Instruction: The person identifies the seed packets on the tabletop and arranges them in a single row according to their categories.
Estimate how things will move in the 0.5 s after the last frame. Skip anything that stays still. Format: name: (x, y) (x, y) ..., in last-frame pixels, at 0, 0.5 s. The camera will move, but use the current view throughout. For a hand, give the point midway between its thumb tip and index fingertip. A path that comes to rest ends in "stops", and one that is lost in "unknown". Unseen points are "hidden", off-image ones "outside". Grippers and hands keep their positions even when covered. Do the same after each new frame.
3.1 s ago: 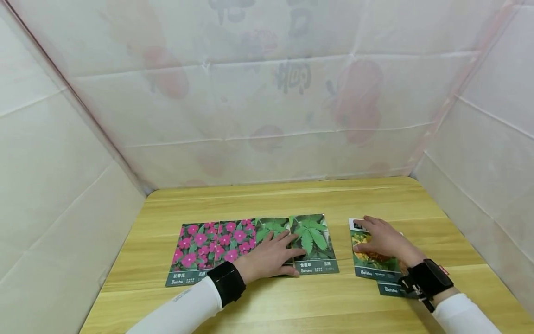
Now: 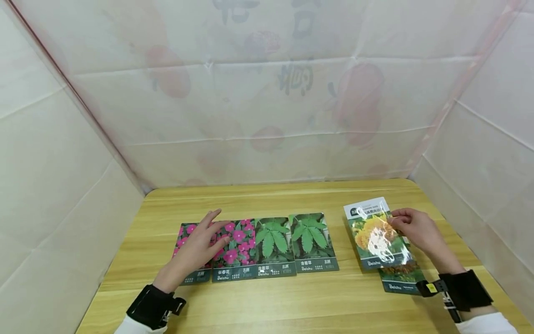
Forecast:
yellow marigold seed packet: (376, 234) (360, 235)
right hand: (389, 219) (371, 218)

